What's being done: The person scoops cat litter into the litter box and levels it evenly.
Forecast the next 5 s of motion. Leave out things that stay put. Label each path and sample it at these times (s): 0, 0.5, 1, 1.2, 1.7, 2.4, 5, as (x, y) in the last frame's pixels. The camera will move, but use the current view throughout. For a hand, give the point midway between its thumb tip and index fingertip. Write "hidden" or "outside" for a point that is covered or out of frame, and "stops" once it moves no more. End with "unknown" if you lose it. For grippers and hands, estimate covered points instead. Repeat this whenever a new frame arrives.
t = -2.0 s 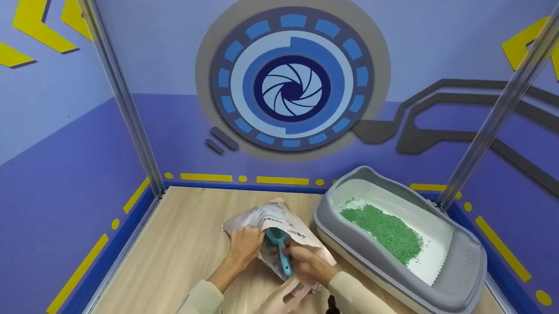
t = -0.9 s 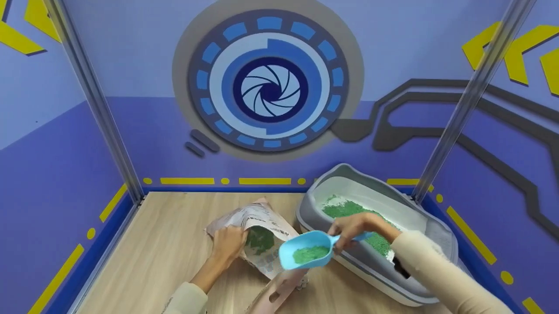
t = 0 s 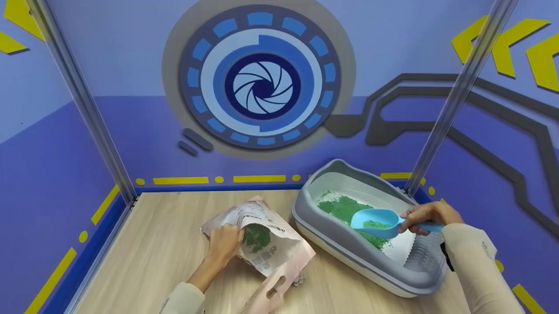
blue plastic scoop: (386, 224) (399, 242) (404, 237) (404, 237) (405, 231) (407, 230) (393, 222)
left hand: (242, 237) (242, 235) (242, 237) (243, 238) (250, 230) (254, 264) (259, 260)
right hand: (407, 229) (409, 245) (413, 240) (412, 241) (412, 233) (416, 237) (396, 204)

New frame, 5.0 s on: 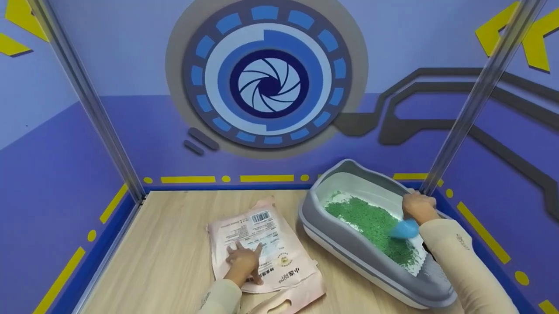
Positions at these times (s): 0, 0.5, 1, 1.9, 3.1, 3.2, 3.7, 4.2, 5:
blue plastic scoop: (406, 228) (403, 223) (399, 219) (372, 212) (403, 221) (404, 225) (392, 217) (413, 230) (410, 231)

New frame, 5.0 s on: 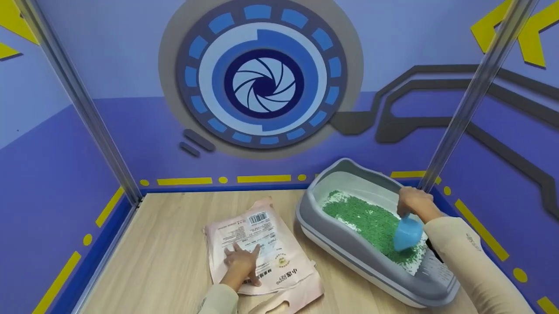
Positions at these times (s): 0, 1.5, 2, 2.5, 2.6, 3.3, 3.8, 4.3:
blue plastic scoop: (408, 230) (386, 231) (390, 230) (389, 216) (375, 207) (365, 197) (364, 192) (357, 202)
right hand: (404, 212) (394, 218) (394, 214) (386, 208) (379, 204) (373, 199) (373, 200) (371, 203)

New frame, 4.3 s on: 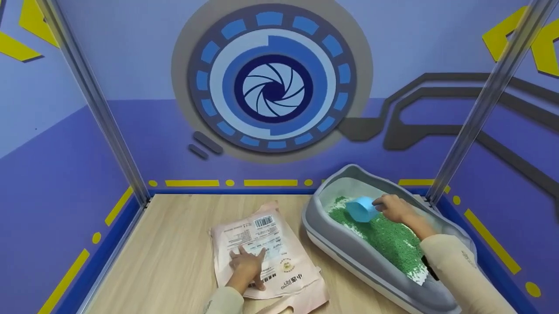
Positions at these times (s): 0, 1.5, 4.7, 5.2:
blue plastic scoop: (364, 208) (386, 203) (337, 288) (337, 288)
right hand: (378, 210) (404, 204) (337, 291) (304, 294)

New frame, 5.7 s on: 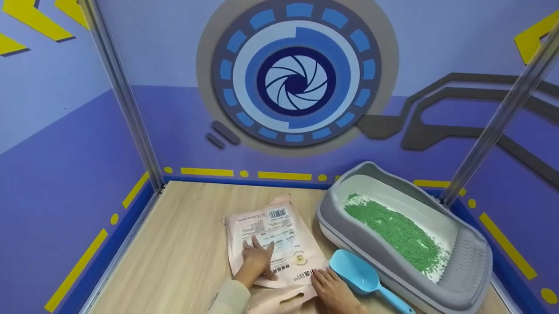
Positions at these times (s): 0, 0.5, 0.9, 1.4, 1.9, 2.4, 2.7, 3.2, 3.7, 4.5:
pink cat litter bag: (275, 249) (273, 251) (270, 246) (269, 241) (270, 243) (270, 245) (271, 246) (270, 244) (268, 237) (269, 237)
left hand: (278, 262) (274, 276) (256, 279) (265, 254) (255, 265) (264, 282) (264, 291) (260, 286) (254, 274) (256, 260)
right hand: (318, 284) (317, 281) (316, 272) (321, 264) (312, 255) (313, 273) (317, 281) (312, 279) (314, 259) (310, 257)

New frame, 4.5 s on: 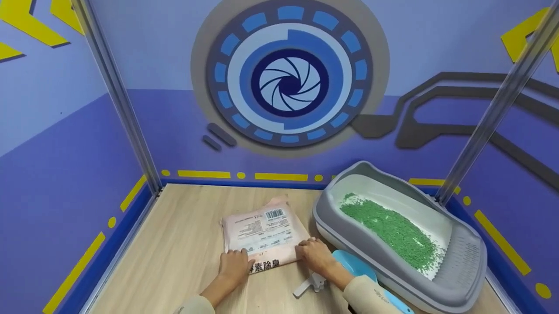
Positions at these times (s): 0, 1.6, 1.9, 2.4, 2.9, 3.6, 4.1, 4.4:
left hand: (253, 260) (254, 273) (253, 269) stops

